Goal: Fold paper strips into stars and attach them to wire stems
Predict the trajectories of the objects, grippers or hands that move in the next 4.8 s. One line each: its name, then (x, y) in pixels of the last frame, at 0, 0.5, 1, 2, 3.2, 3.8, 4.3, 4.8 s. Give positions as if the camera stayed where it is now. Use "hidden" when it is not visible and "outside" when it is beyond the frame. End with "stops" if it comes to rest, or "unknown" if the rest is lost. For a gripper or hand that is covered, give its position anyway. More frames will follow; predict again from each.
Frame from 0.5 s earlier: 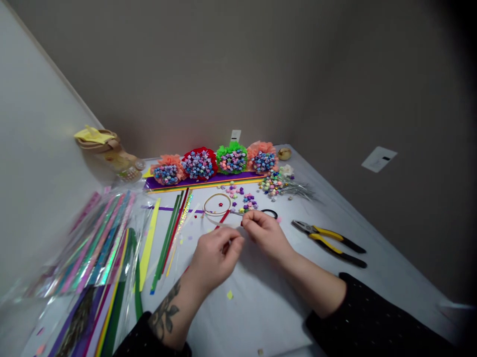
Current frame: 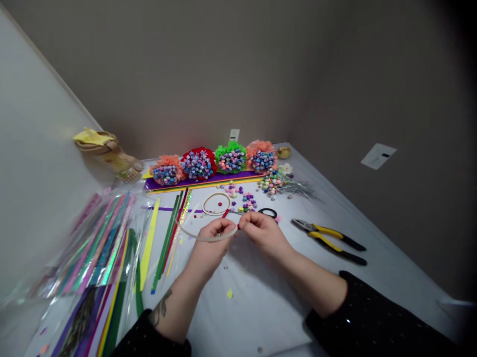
red paper strip with white back: (227, 235) (239, 232) (237, 228) (236, 229) (237, 227) (232, 229) (241, 251) (238, 229)

